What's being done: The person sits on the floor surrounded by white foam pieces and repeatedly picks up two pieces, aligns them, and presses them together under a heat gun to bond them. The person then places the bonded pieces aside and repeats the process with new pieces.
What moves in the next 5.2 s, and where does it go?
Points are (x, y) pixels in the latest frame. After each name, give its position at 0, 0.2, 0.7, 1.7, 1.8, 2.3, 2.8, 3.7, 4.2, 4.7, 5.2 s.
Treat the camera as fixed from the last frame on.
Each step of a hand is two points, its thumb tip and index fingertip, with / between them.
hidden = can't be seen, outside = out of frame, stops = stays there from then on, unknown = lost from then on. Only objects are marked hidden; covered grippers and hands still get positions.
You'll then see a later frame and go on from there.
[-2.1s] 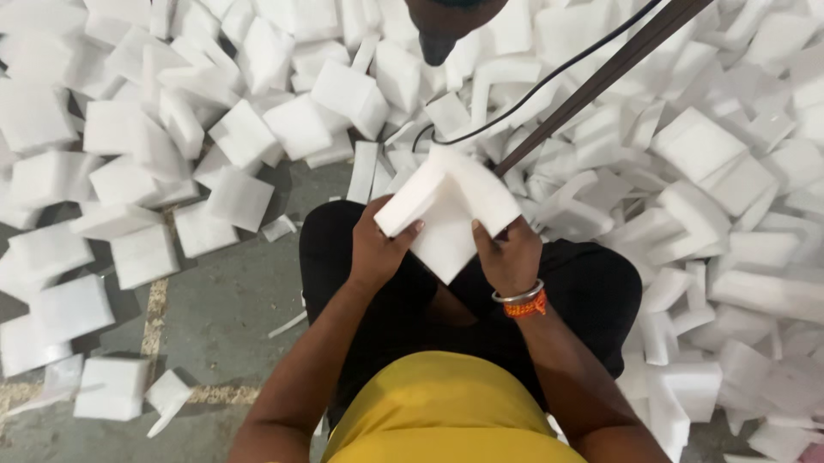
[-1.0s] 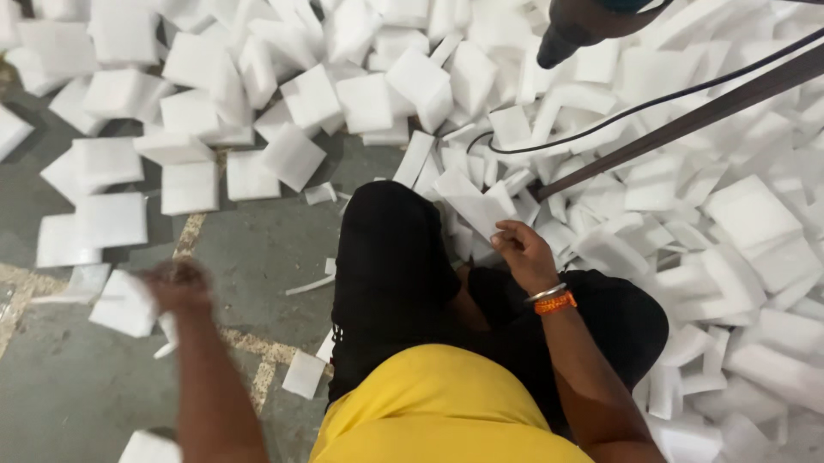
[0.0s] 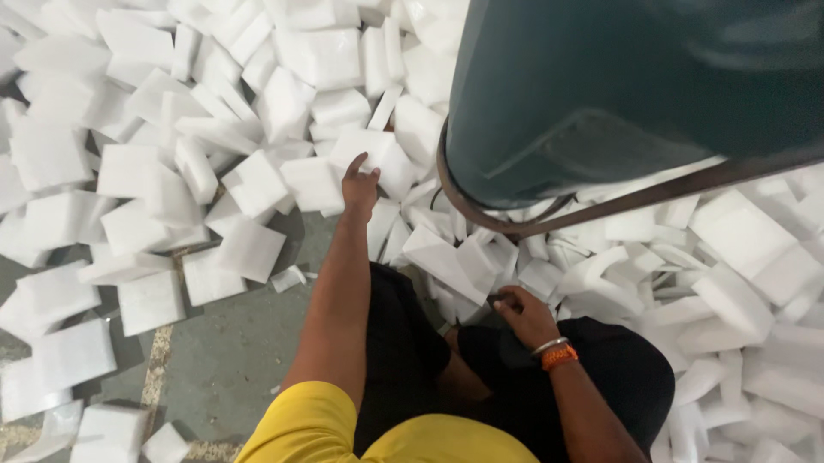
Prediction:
white L-shaped foam piece: (375, 159) (414, 179) (455, 294) (499, 270) (499, 275) (497, 290) (485, 270) (483, 244) (496, 276) (500, 306) (520, 282)
left hand: (380, 169)/(369, 151) (399, 180)/(392, 163) (446, 286)/(449, 271) (470, 291)/(458, 258) (463, 291)/(457, 258) (454, 297)/(438, 259) (426, 247)/(424, 223) (440, 234)/(422, 204) (457, 292)/(428, 242) (479, 357)/(502, 352) (317, 252)/(294, 231)
right hand: (497, 305)/(502, 292) (496, 298)/(514, 269) (469, 323)/(478, 289) (511, 294)/(522, 280) (531, 284)/(568, 270) (530, 318)/(546, 289) (527, 297)/(541, 270) (515, 270)/(532, 233) (541, 295)/(542, 255) (558, 276)/(516, 264) (546, 296)/(549, 262)

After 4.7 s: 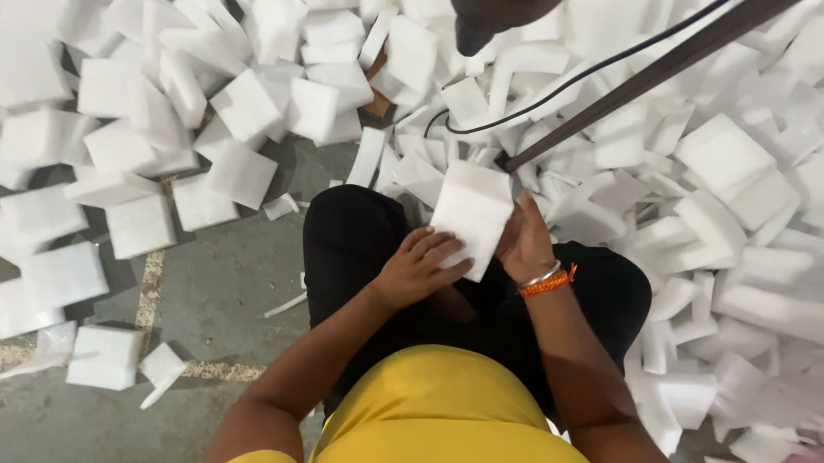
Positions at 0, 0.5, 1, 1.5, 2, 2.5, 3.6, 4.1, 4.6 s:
white L-shaped foam piece: (470, 217) (497, 211) (490, 233) (479, 243) (484, 228) (500, 232) (494, 229) (482, 213) (488, 127)
flat white foam square: (241, 175) (241, 175) (266, 182) (326, 186) (364, 163) (442, 219) (440, 221) (435, 205) (425, 116)
left hand: (450, 269)/(471, 260) (297, 183)/(273, 161) (264, 200)/(215, 176) (314, 198)/(277, 175) (346, 149)/(323, 137) (432, 213)/(429, 172) (457, 232)/(429, 172) (450, 213)/(425, 160) (416, 86)/(432, 58)
right hand: (527, 190)/(489, 186) (519, 225)/(524, 193) (503, 229)/(516, 212) (493, 240)/(504, 222) (492, 239)/(511, 203) (512, 240)/(537, 200) (511, 234)/(541, 193) (505, 213)/(522, 178) (528, 99)/(519, 64)

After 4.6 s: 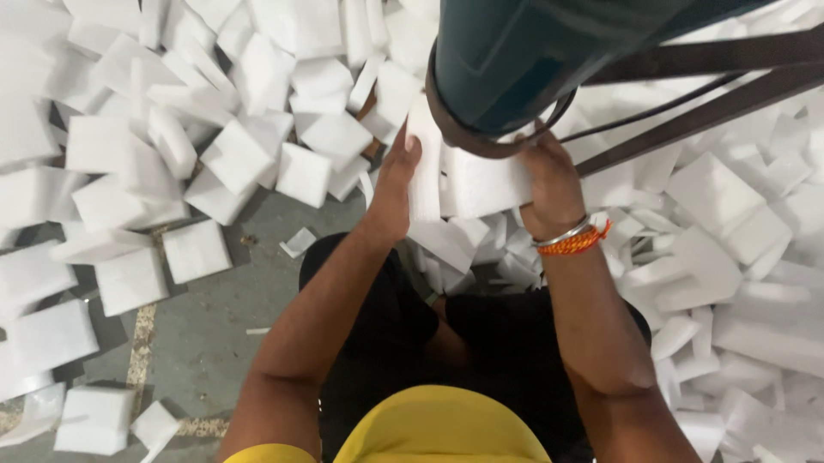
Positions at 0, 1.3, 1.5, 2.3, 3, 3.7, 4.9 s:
white L-shaped foam piece: (487, 174) (474, 252) (481, 256) (479, 259) (486, 178) (484, 166) (462, 231)
flat white foam square: (424, 161) (427, 258) (433, 257) (428, 261) (433, 166) (428, 161) (422, 225)
left hand: (414, 140)/(429, 108) (416, 236)/(414, 199) (440, 309)/(424, 223) (431, 251)/(408, 208) (423, 148)/(423, 120) (406, 145)/(402, 107) (426, 253)/(398, 212)
right hand: (525, 147)/(514, 110) (491, 245)/(508, 206) (509, 240)/(504, 210) (495, 269)/(517, 217) (517, 165)/(536, 126) (504, 157)/(524, 112) (473, 251)/(492, 212)

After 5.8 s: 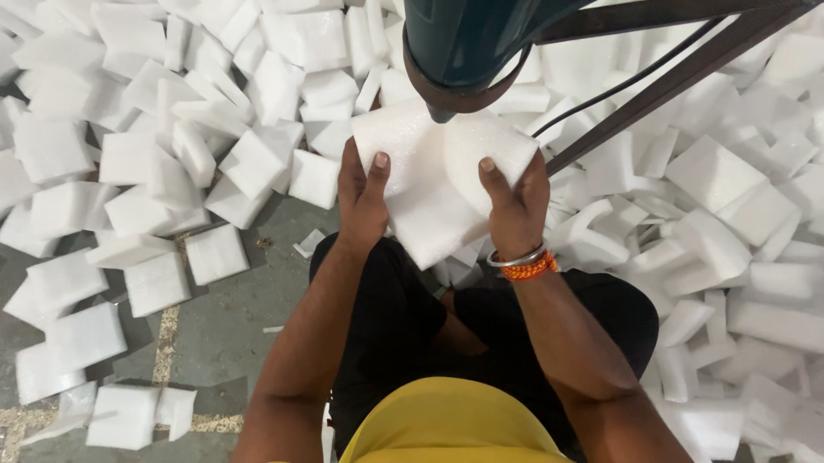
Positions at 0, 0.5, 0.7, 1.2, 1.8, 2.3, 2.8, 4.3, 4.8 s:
white L-shaped foam piece: (457, 174) (463, 179) (466, 175) (449, 156) (449, 167) (462, 91) (449, 102) hidden hidden
flat white foam square: (399, 152) (422, 163) (430, 160) (405, 171) (404, 160) (409, 79) (410, 81) hidden hidden
left hand: (384, 154)/(378, 128) (395, 189)/(383, 155) (431, 230)/(395, 173) (389, 187)/(385, 146) (417, 180)/(384, 149) (417, 80)/(400, 63) (401, 102)/(395, 82) (204, 332)/(195, 330) (365, 185)/(354, 149)
right hand: (484, 160)/(501, 132) (497, 173)/(507, 155) (502, 178)/(506, 163) (463, 196)/(477, 174) (453, 206)/(484, 149) (477, 110)/(490, 75) (455, 126)/(461, 94) (462, 230)/(461, 214) (523, 254)/(529, 233)

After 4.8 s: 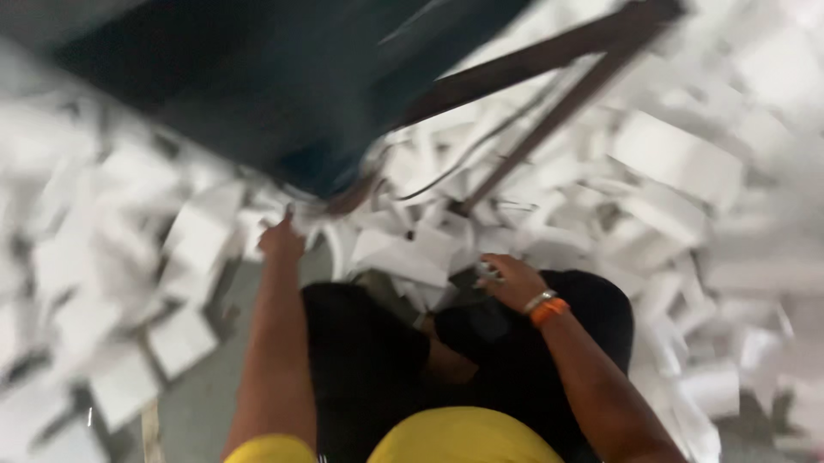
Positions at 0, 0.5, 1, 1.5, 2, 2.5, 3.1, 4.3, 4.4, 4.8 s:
flat white foam square: (248, 241) (241, 266) (233, 292) (257, 321) (214, 251) (405, 273) (400, 269) (405, 292) (404, 290) (376, 240)
white L-shaped foam piece: hidden hidden (509, 233) (508, 243) (507, 232) (450, 278) (451, 283) (449, 293) (448, 287) (417, 234)
left hand: (311, 239)/(292, 204) (301, 244)/(276, 219) (286, 292)/(272, 276) (283, 309)/(251, 290) (232, 284)/(235, 262) (383, 297)/(383, 249) (403, 277)/(375, 250) (411, 298)/(382, 248) (402, 289)/(378, 244) (359, 237)/(359, 199)
right hand: (480, 281)/(483, 257) (477, 274)/(479, 253) (512, 229)/(528, 195) (511, 238)/(519, 232) (511, 235)/(539, 192) (465, 302)/(482, 236) (463, 306)/(491, 251) (466, 287)/(478, 242) (461, 273)/(468, 233) (433, 209)/(426, 183)

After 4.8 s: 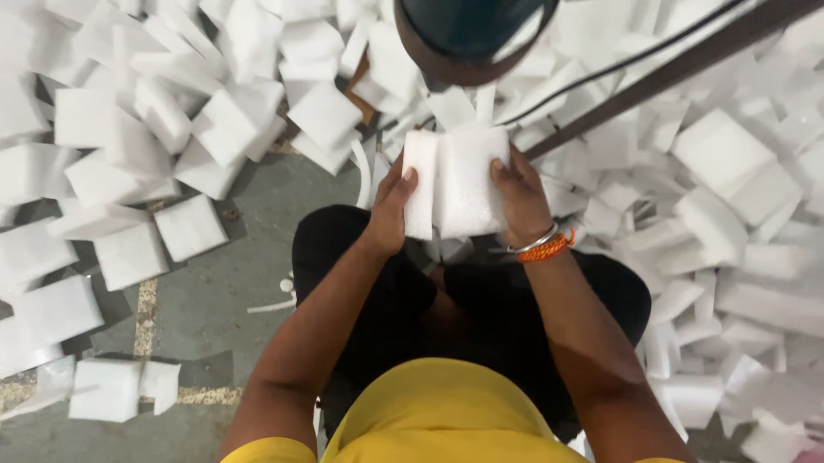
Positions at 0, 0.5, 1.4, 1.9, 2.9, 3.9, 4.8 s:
flat white foam square: (420, 184) (412, 113) (424, 222) (429, 216) (414, 203) (404, 102) (449, 234)
white L-shaped foam piece: (471, 181) (472, 129) (472, 216) (479, 216) (469, 196) (454, 115) (496, 227)
left hand: (415, 170)/(420, 135) (394, 68)/(406, 20) (411, 197)/(414, 160) (444, 283)/(411, 182) (411, 207)/(403, 171) (369, 76)/(382, 27) (438, 237)/(429, 187)
right hand: (493, 160)/(488, 136) (516, 63)/(511, 46) (482, 196)/(505, 150) (517, 185)/(486, 173) (501, 181)/(502, 154) (499, 59)/(516, 25) (519, 218)/(534, 179)

